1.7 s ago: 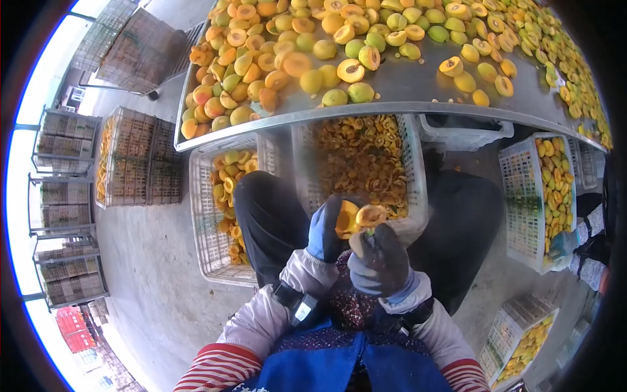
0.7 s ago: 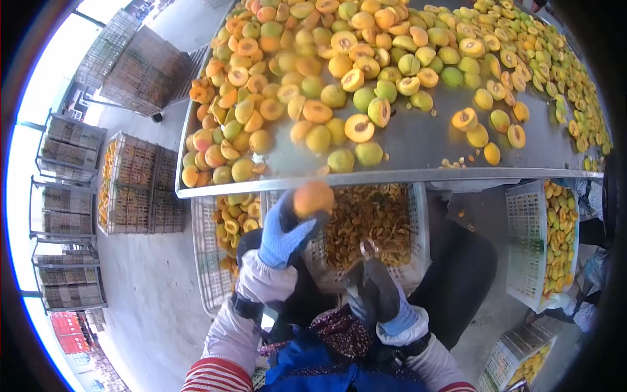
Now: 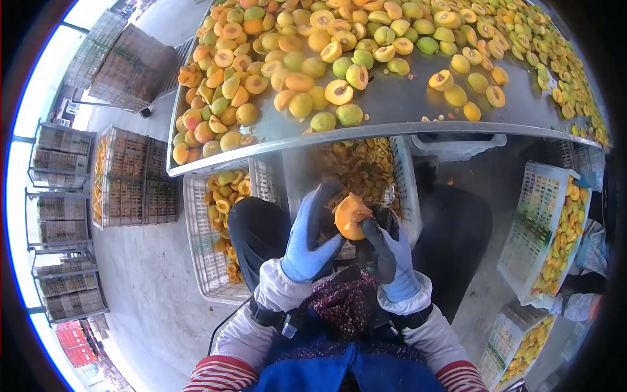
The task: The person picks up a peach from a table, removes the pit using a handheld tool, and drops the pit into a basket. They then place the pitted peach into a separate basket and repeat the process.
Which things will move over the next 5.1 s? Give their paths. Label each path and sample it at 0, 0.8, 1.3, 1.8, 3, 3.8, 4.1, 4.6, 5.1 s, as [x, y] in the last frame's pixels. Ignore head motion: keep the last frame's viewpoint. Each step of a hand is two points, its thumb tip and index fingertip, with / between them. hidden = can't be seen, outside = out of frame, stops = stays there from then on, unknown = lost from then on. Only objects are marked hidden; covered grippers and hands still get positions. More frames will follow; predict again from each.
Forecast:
metal pitting tool: [388, 199] [348, 223] [352, 240] [358, 255] [349, 229] [371, 223] [379, 212] [365, 228] [359, 230]
blemished orange peach half: [353, 218] [350, 215] [351, 227] [363, 235] [324, 215] [352, 240] [341, 224] [340, 226] [336, 232]
left hand: [347, 238]/[334, 187] [329, 205]/[335, 197] [338, 219]/[341, 210] [358, 225]/[367, 225] [330, 220]/[328, 202] [356, 243]/[359, 217] [341, 234]/[339, 207] [337, 240]/[338, 205] [332, 244]/[334, 215]
right hand: [366, 221]/[362, 212] [352, 252]/[358, 233] [352, 255]/[352, 239] [371, 245]/[360, 268] [361, 246]/[358, 230] [370, 241]/[375, 218] [386, 236]/[388, 215] [378, 249]/[380, 224] [375, 246]/[376, 227]

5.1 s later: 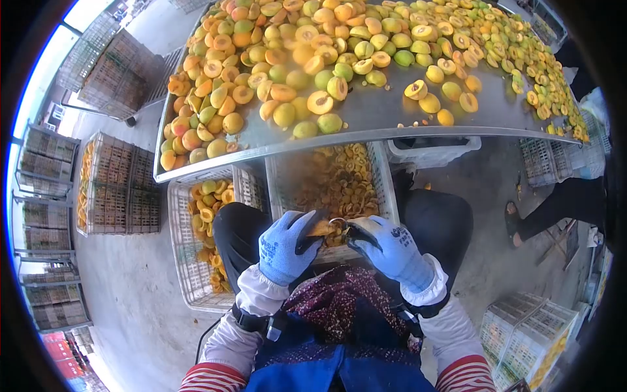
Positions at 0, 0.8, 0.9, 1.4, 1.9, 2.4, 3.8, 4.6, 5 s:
metal pitting tool: [340, 225] [333, 219] [340, 224] [334, 219] [310, 223] [325, 207] hidden hidden hidden
blemished orange peach half: [319, 227] [302, 235] [297, 232] [295, 231] [297, 222] [297, 223] [220, 211] hidden hidden
left hand: [315, 240]/[316, 212] [295, 239]/[294, 213] [291, 237]/[289, 210] [295, 238]/[288, 213] [296, 233]/[289, 203] [284, 235]/[285, 210] [218, 217]/[201, 201] [285, 89]/[272, 79] [308, 109]/[290, 85]
right hand: [356, 240]/[356, 222] [345, 235]/[349, 221] [351, 233]/[354, 220] [346, 235]/[350, 221] [327, 242]/[329, 215] [338, 228]/[338, 207] [353, 226]/[358, 221] [337, 226]/[340, 215] [330, 227]/[334, 213]

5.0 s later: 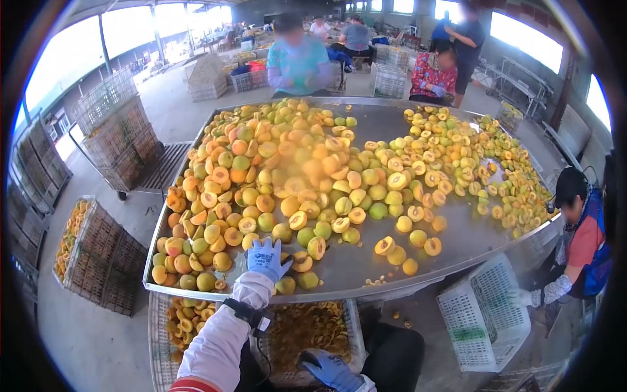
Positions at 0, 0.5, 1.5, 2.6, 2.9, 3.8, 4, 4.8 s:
metal pitting tool: hidden hidden [308, 367] [304, 380] [302, 390] [313, 352] [315, 351] [314, 359]
yellow peach half: hidden hidden [308, 362] [305, 372] [307, 381] hidden hidden hidden
yellow peach half: hidden [273, 287] [273, 287] [273, 287] [273, 287] [277, 288] [275, 279] [305, 354]
left hand: [290, 266]/[277, 242] [272, 271]/[260, 264] [295, 355]/[299, 346] [301, 370]/[304, 362] [302, 377]/[312, 369] [287, 283]/[273, 270] [280, 281]/[269, 264] [305, 354]/[305, 336]
right hand: [304, 364]/[307, 352] [303, 362]/[306, 350] [312, 381]/[315, 369] [306, 383]/outside [308, 386]/outside [315, 362]/[303, 366] [317, 357]/[305, 363] [319, 374]/[318, 362]

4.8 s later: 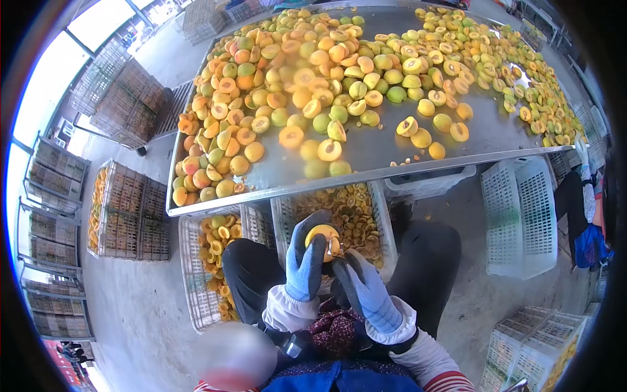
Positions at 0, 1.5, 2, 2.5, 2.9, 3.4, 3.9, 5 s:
metal pitting tool: [335, 249] [312, 256] [312, 221] [322, 192] [327, 181] [326, 185] [334, 192] [317, 275]
yellow peach half: [322, 241] [239, 243] hidden hidden hidden hidden hidden hidden
orange peach half: hidden hidden hidden hidden hidden [295, 128] [311, 191] [314, 267]
left hand: [321, 237]/[321, 217] [244, 240]/[239, 228] [219, 161]/[211, 153] [236, 125]/[235, 112] [283, 77]/[271, 62] [295, 123]/[290, 111] [319, 204]/[301, 169] [301, 258]/[310, 249]
right hand: [340, 267]/[340, 253] [322, 260]/[320, 282] [314, 227]/[303, 243] [321, 198]/[315, 213] [326, 185]/[319, 201] [327, 190]/[320, 206] [336, 206]/[326, 216] [323, 291]/[321, 281]

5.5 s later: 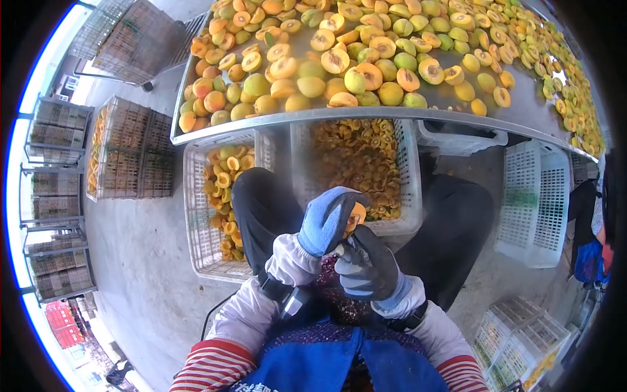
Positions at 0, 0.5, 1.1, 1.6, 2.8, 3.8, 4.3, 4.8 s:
metal pitting tool: [350, 233] [346, 207] [371, 145] [370, 157] [365, 214] [371, 216] [371, 225] [345, 239]
yellow peach half: hidden hidden [355, 133] [351, 177] [364, 205] [372, 208] [375, 208] [350, 221]
left hand: [351, 204]/[361, 202] [238, 148]/[217, 143] [352, 152]/[340, 113] [341, 168]/[351, 160] [361, 188]/[369, 185] [365, 195]/[369, 189] [372, 197]/[379, 193] [353, 212]/[361, 207]
right hand: [360, 228]/[350, 257] [359, 220]/[337, 230] [377, 161]/[360, 170] [359, 191]/[364, 173] [365, 234]/[369, 215] [368, 238]/[374, 220] [376, 231]/[359, 251] [353, 233]/[356, 259]

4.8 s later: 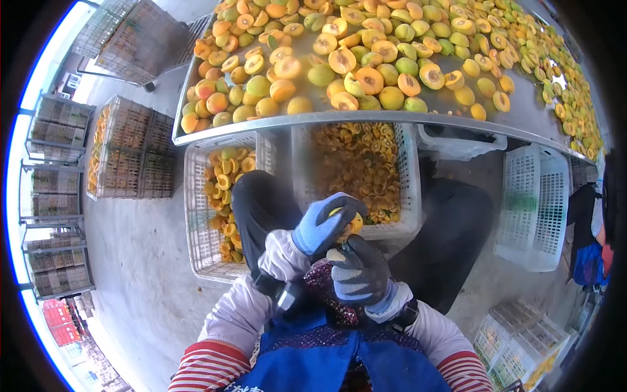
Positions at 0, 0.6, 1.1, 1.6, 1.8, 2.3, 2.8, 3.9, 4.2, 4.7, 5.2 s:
metal pitting tool: [345, 241] [338, 217] [362, 170] [355, 186] [351, 194] [375, 181] [357, 210] [367, 217] [354, 209] [364, 174] [363, 175]
yellow-orange peach half: [300, 106] [300, 106] [338, 124] [349, 177] [343, 185] [346, 205] [358, 201] [256, 189] hidden hidden hidden
left hand: [353, 214]/[361, 209] [275, 124]/[255, 120] [347, 136]/[331, 102] [351, 177]/[348, 154] [351, 187]/[346, 166] [340, 189]/[347, 183] [345, 192]/[351, 182] [269, 182]/[254, 171] [298, 127]/[277, 113] [345, 106]/[335, 87] [348, 101]/[329, 78]
right hand: [353, 235]/[356, 260] [344, 230]/[327, 242] [371, 175]/[348, 191] [363, 204]/[349, 202] [357, 214]/[345, 209] [366, 210]/[372, 201] [359, 232]/[370, 211] [376, 220]/[364, 243] [364, 214]/[348, 237] [370, 182]/[348, 204] [370, 181]/[351, 200]

